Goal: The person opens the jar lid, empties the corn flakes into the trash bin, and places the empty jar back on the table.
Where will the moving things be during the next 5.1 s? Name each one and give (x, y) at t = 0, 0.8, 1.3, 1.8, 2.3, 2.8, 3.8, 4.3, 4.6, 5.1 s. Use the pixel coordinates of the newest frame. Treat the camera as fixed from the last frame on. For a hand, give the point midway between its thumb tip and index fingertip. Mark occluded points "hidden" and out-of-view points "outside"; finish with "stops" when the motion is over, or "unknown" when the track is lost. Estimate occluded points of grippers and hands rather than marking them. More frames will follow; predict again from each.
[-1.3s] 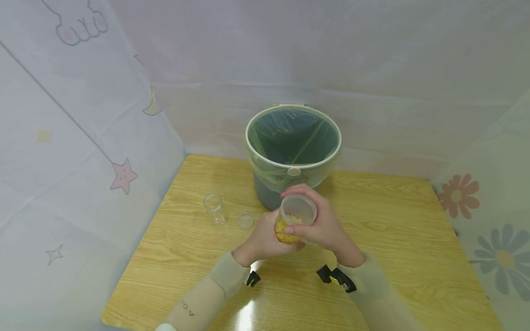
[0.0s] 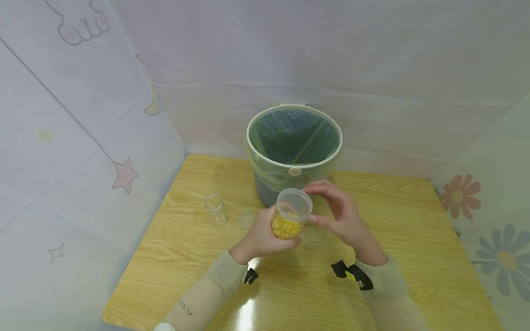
clear plastic jar: (289, 218) (292, 221) (290, 220) (292, 222) (290, 220) (289, 220) (288, 219) (289, 218) (285, 214) (275, 204)
translucent round jar lid: (295, 204) (298, 207) (296, 206) (299, 208) (297, 205) (295, 206) (316, 194) (321, 194) (324, 193) (327, 195)
left hand: (304, 227) (306, 230) (304, 229) (306, 231) (304, 230) (304, 229) (303, 231) (301, 230) (297, 226) (290, 217)
right hand: (311, 205) (294, 208) (305, 206) (294, 210) (302, 205) (301, 207) (315, 194) (323, 194) (325, 195) (328, 195)

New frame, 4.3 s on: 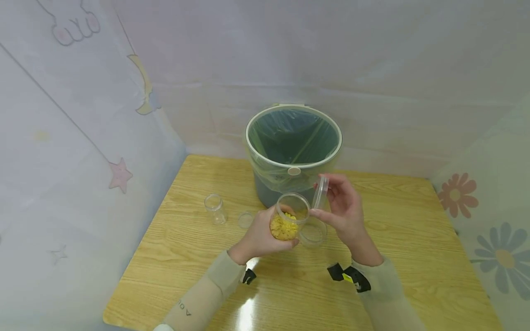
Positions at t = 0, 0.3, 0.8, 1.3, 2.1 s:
clear plastic jar: (288, 218) (284, 214) (275, 204) (264, 191) (232, 152)
translucent round jar lid: (320, 194) (323, 193) (326, 195) (331, 196) (347, 204)
left hand: (301, 229) (297, 225) (289, 216) (277, 201) (239, 152)
right hand: (322, 194) (324, 194) (327, 194) (333, 196) (349, 202)

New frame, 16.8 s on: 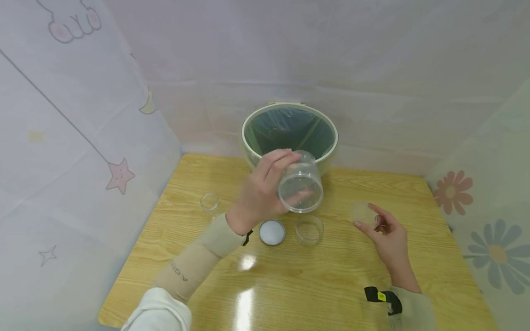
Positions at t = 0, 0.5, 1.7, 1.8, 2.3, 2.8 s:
clear plastic jar: (301, 183) (331, 217) (347, 229) stops
translucent round jar lid: (365, 217) (372, 217) (374, 231) (373, 231) stops
left hand: (310, 175) (341, 211) (350, 228) (349, 227) stops
right hand: (370, 215) (378, 218) (380, 231) (379, 233) stops

